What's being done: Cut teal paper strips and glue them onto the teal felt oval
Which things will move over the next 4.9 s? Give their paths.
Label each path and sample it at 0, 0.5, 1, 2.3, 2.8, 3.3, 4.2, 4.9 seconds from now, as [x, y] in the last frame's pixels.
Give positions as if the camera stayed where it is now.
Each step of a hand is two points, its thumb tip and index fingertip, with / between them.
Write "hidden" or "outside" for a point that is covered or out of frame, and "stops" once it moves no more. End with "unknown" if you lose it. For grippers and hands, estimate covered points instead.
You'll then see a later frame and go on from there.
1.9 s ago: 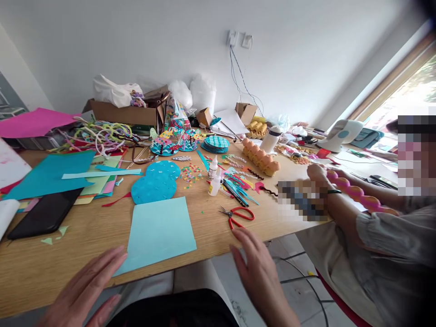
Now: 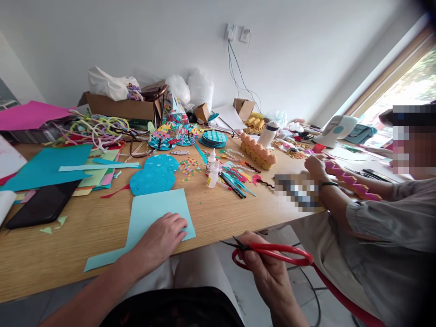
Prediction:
red-handled scissors: [264, 252] [222, 245] [211, 245] [209, 245] [205, 245] [206, 246] [213, 247] [211, 245]
light teal paper sheet: [159, 216] [164, 217] [164, 219] [165, 220] [165, 220] [165, 221] [173, 220] [173, 220]
left hand: [184, 231]/[186, 234] [187, 232]/[184, 241] [188, 235]/[185, 244] [185, 242]/[202, 245] [186, 243]/[201, 246] [174, 243]/[191, 244] [180, 246]/[198, 242] [183, 247]/[199, 243]
right hand: [242, 247]/[235, 254] [215, 246]/[225, 263] [207, 248]/[212, 263] [205, 248]/[208, 260] [203, 251]/[205, 262] [203, 251]/[205, 264] [212, 252]/[216, 266] [209, 251]/[212, 263]

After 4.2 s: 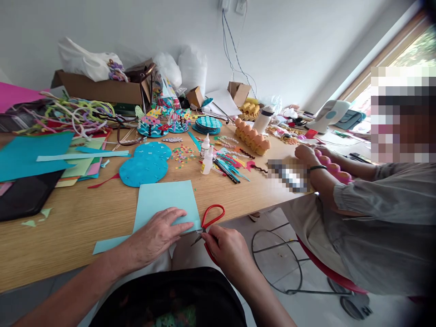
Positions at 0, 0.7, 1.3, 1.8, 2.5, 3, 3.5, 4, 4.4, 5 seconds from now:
red-handled scissors: [208, 230] [206, 229] [203, 228] [202, 229] [197, 228] [194, 230] [193, 232] [193, 230] [190, 230] [184, 231]
left hand: [175, 232]/[193, 226] [178, 232]/[194, 227] [178, 231]/[195, 227] [166, 229]/[184, 228] [170, 231]/[186, 230] [168, 231]/[185, 229] [170, 231]/[186, 228] [158, 227]/[177, 230] stops
right hand: [207, 234]/[211, 247] [204, 234]/[207, 244] [200, 236]/[204, 245] [200, 236]/[203, 246] [196, 236]/[198, 243] [192, 237]/[195, 245] [191, 239]/[193, 247] [191, 237]/[193, 244] [188, 237]/[191, 246] [183, 240]/[184, 247]

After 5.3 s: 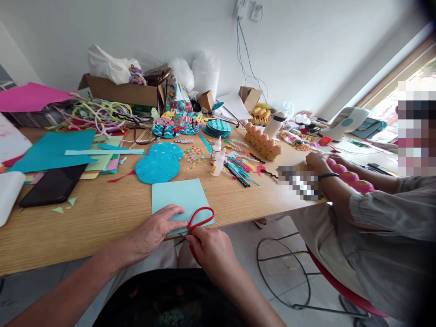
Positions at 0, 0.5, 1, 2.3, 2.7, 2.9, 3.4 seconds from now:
red-handled scissors: [195, 230] [195, 229] [192, 229] [180, 235] [177, 235] [176, 235] [169, 257]
left hand: [174, 224]/[191, 227] [167, 226]/[181, 228] [168, 227]/[181, 229] [168, 225]/[174, 227] [168, 225]/[175, 228] [167, 225]/[175, 227] [164, 225]/[174, 225]
right hand: [192, 238]/[194, 244] [192, 235]/[195, 243] [189, 237]/[192, 246] [177, 242]/[181, 249] [174, 243]/[178, 247] [172, 244]/[176, 249] [169, 265]/[176, 273]

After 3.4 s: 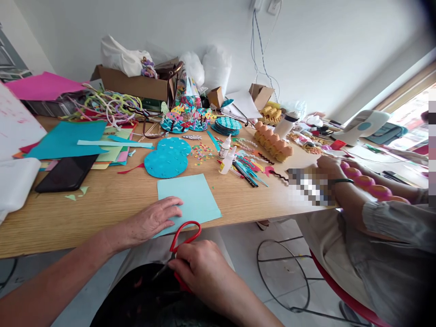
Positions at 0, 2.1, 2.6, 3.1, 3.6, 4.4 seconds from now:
red-handled scissors: [178, 252] [244, 177] stops
light teal paper sheet: [187, 202] [182, 185] stops
light teal paper strip: hidden [178, 210] [175, 159] [172, 149] [141, 148] [133, 162]
left hand: [172, 219]/[181, 220] [148, 197]/[147, 207] [151, 148]/[147, 154] [140, 146]/[153, 159] [151, 139]/[156, 146] [146, 155]/[147, 161]
right hand: [176, 259]/[182, 267] [200, 211]/[195, 208] [201, 157]/[205, 169] [198, 153]/[190, 152] [200, 154]/[194, 154] [178, 171]/[178, 176]

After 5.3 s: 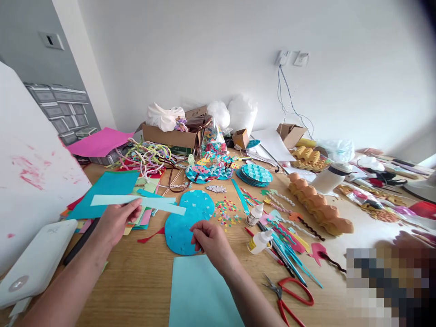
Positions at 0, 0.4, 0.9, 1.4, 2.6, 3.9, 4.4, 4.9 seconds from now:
light teal paper strip: [146, 205] [143, 193] [146, 196] [148, 199] [143, 198] [142, 205] stops
light teal paper strip: [157, 206] hidden hidden hidden [151, 195] [146, 198] [145, 199] [143, 200]
right hand: [194, 232]/[191, 235] [201, 255]/[196, 261] [204, 261]/[199, 267] [208, 263]/[204, 270] [211, 270]/[208, 279] [211, 275]/[208, 283] [209, 275]/[206, 284] [216, 276]/[211, 282]

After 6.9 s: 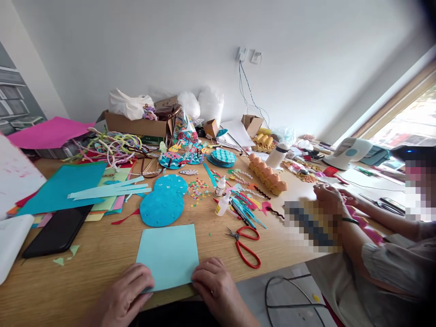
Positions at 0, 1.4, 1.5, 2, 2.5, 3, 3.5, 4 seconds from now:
left hand: [153, 291]/[152, 295] [165, 269]/[161, 280] [165, 268]/[162, 280] [166, 268]/[166, 277] stops
right hand: [193, 282]/[191, 288] [196, 265]/[195, 269] [197, 264]/[195, 269] [198, 265]/[196, 270] stops

